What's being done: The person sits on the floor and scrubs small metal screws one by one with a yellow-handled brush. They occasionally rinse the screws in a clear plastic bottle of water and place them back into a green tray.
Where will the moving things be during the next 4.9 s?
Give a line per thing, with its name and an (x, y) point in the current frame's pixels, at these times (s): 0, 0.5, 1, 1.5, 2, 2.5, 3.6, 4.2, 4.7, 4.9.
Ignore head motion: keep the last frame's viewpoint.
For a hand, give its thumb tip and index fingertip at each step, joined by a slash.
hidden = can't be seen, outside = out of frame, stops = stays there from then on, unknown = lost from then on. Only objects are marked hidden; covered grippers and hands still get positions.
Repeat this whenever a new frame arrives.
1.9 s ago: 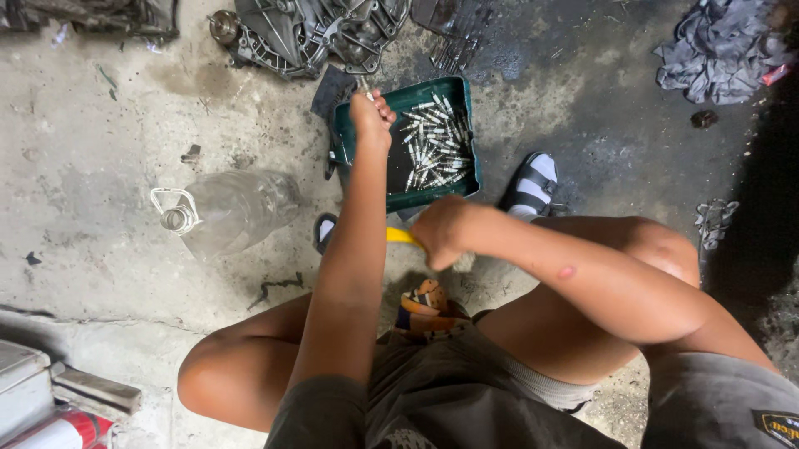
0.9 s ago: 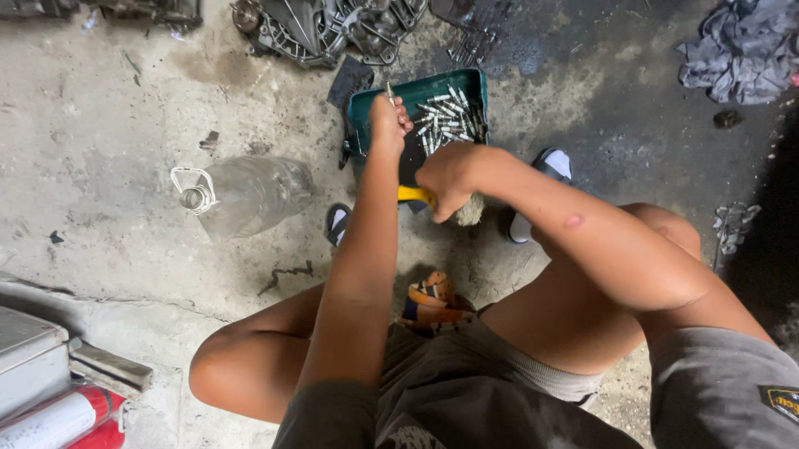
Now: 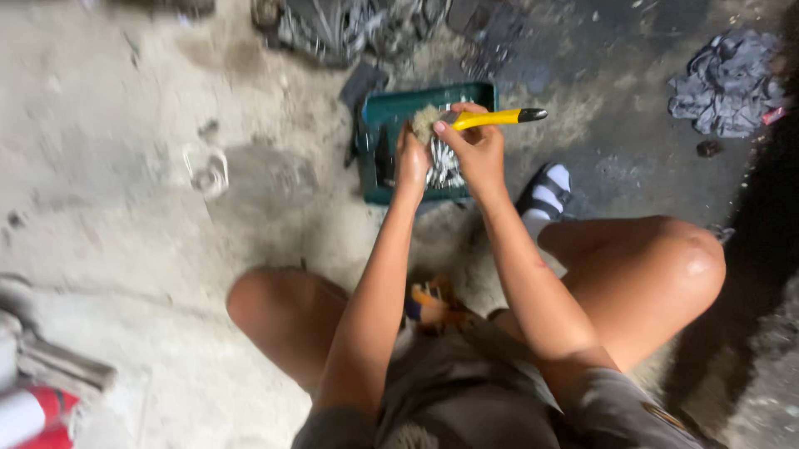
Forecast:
yellow-handled brush: (478, 120) (482, 143) (466, 158) (425, 171) (469, 139) (466, 162) (459, 155) (463, 146) (474, 156) (480, 163)
spark plug: (413, 132) (417, 144) (400, 167) (396, 172) (407, 150) (404, 161) (399, 159) (396, 154) (413, 159) (418, 158)
left hand: (410, 109)/(430, 107) (400, 127)/(429, 152) (383, 142)/(412, 175) (392, 156)/(400, 161) (405, 135)/(415, 138) (398, 139)/(416, 147) (387, 138)/(400, 167) (392, 127)/(400, 163) (401, 125)/(422, 146) (411, 126)/(421, 130)
right hand: (432, 116)/(448, 94) (436, 131)/(457, 110) (427, 141)/(452, 121) (410, 166)/(412, 137) (431, 125)/(443, 102) (425, 147)/(443, 127) (419, 141)/(435, 130) (416, 136)/(433, 121) (445, 138)/(456, 123) (448, 142)/(457, 127)

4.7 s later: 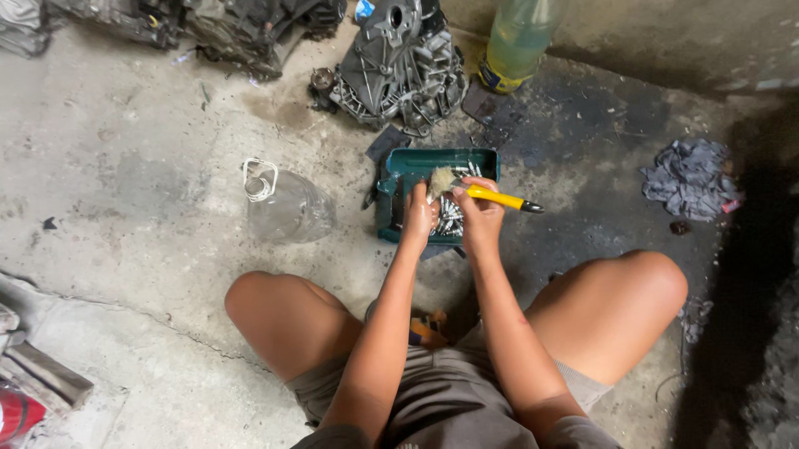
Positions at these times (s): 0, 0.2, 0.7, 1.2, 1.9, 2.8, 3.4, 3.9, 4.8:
yellow-handled brush: (482, 193) (486, 199) (488, 200) (493, 200) (473, 196) (484, 180) (474, 176) (482, 171) (495, 176)
spark plug: (429, 196) (433, 196) (435, 191) (433, 198) (422, 200) (434, 174) (425, 167) (414, 175) (428, 171)
left hand: (423, 167)/(438, 186) (431, 168)/(438, 174) (438, 181)/(445, 169) (427, 177)/(438, 199) (418, 174)/(433, 197) (427, 154)/(433, 162) (434, 145)/(419, 139) (405, 156)/(424, 179) (412, 163)/(434, 192)
right hand: (459, 177)/(469, 166) (461, 179)/(469, 170) (459, 179)/(473, 169) (465, 179)/(478, 169) (437, 179)/(451, 167) (465, 167)/(469, 156) (444, 162)/(455, 151) (448, 164)/(461, 155) (461, 175)/(471, 165)

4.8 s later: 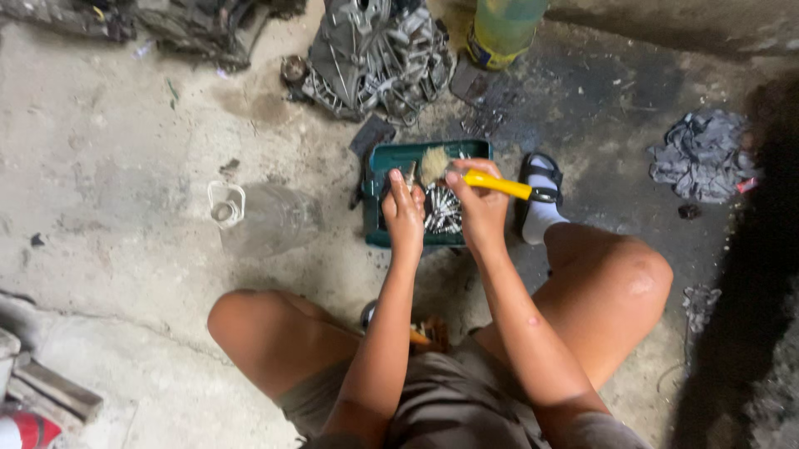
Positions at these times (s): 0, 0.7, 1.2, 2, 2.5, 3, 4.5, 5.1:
yellow-handled brush: (483, 180) (485, 181) (475, 197) (468, 189) (469, 185) (457, 192) (421, 202) (439, 173)
spark plug: (411, 176) (419, 180) (406, 184) (402, 189) (402, 189) (400, 188) (382, 184) (402, 163)
left hand: (392, 169)/(419, 198) (405, 168)/(417, 200) (392, 180)/(410, 183) (397, 166)/(402, 202) (396, 170)/(406, 184) (390, 166)/(412, 178) (378, 158)/(394, 165) (408, 147)/(417, 148)
right hand: (446, 181)/(457, 169) (457, 178)/(465, 166) (440, 195)/(451, 182) (431, 191)/(444, 176) (431, 184)/(444, 170) (421, 195)/(434, 180) (402, 191)/(409, 175) (405, 170)/(413, 158)

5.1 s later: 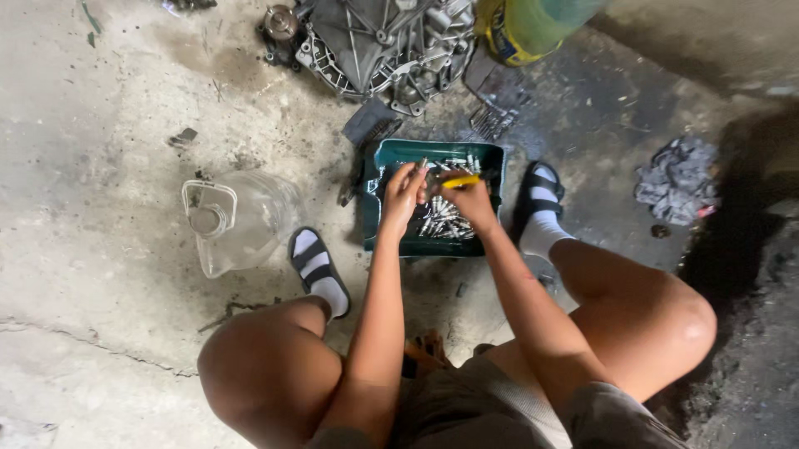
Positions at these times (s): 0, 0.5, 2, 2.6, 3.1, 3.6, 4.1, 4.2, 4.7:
yellow-handled brush: (457, 182) (499, 175) (531, 157) (522, 159) (512, 174) (513, 164) (521, 180) (531, 163) (535, 166)
spark plug: (421, 168) (428, 178) (452, 168) (445, 176) (448, 183) (438, 178) (450, 188) (447, 172) (447, 161)
left hand: (432, 151)/(438, 152) (439, 160)/(439, 151) (446, 146)/(468, 171) (436, 147)/(449, 189) (447, 157)/(462, 160) (436, 147)/(444, 188) (442, 150)/(456, 184) (431, 143)/(451, 186) (443, 148)/(454, 150)
right hand: (420, 175)/(429, 160) (464, 172)/(476, 152) (488, 152)/(500, 138) (477, 162)/(489, 144) (470, 173)/(485, 151) (471, 168)/(485, 147) (481, 177)/(498, 154) (488, 163)/(506, 145) (494, 162)/(510, 144)

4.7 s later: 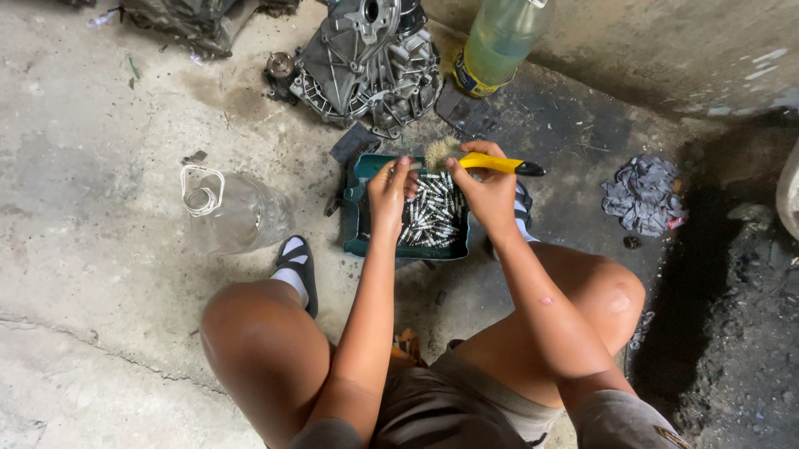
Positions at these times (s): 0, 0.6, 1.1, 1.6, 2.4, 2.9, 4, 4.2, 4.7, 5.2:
yellow-handled brush: (482, 161) (460, 173) (471, 165) (449, 185) (461, 179) (463, 176) (409, 227) (434, 197) (457, 186) (469, 173)
spark plug: (409, 162) (417, 185) (419, 177) (419, 181) (419, 186) (409, 181) (376, 208) (382, 195) (413, 177) (410, 167)
left hand: (404, 149)/(416, 154) (404, 157)/(416, 155) (411, 157)/(428, 167) (420, 163)/(431, 150) (409, 153)/(433, 165) (418, 160)/(436, 163) (374, 185)/(373, 197) (382, 178)/(382, 181) (418, 169)/(429, 157) (411, 167)/(417, 153)
right hand: (446, 158)/(460, 144) (429, 172)/(443, 152) (438, 167)/(453, 149) (426, 189)/(440, 168) (430, 184)/(444, 168) (430, 184)/(444, 165) (384, 220)/(389, 216) (411, 183)/(413, 186) (437, 184)/(440, 168) (443, 174)/(450, 159)

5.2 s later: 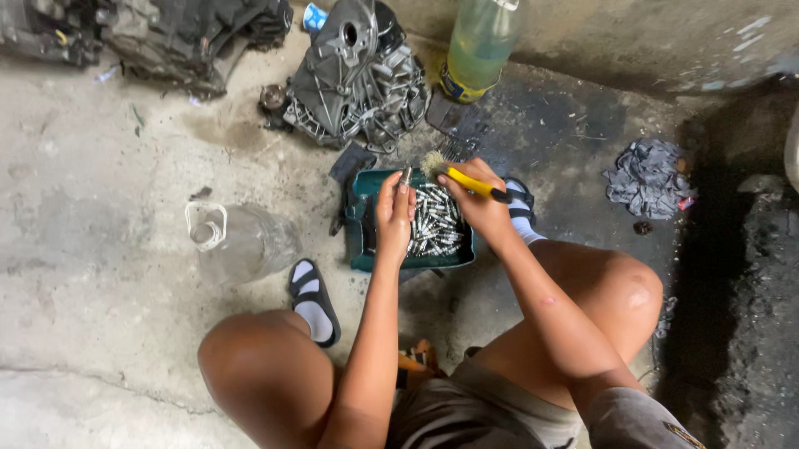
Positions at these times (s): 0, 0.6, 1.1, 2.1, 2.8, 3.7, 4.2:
yellow-handled brush: (463, 178) (458, 191) (456, 190) (469, 191) (477, 185) (485, 174) (479, 175)
left hand: (406, 179)/(411, 165) (409, 185)/(408, 170) (403, 183)/(401, 166) (415, 186)/(409, 170) (411, 184)/(397, 162) (423, 187)/(415, 174) (422, 186)/(413, 172)
right hand: (438, 183)/(443, 167) (437, 193)/(441, 174) (436, 192)/(438, 171) (442, 183)/(447, 164) (455, 178)/(459, 160) stops

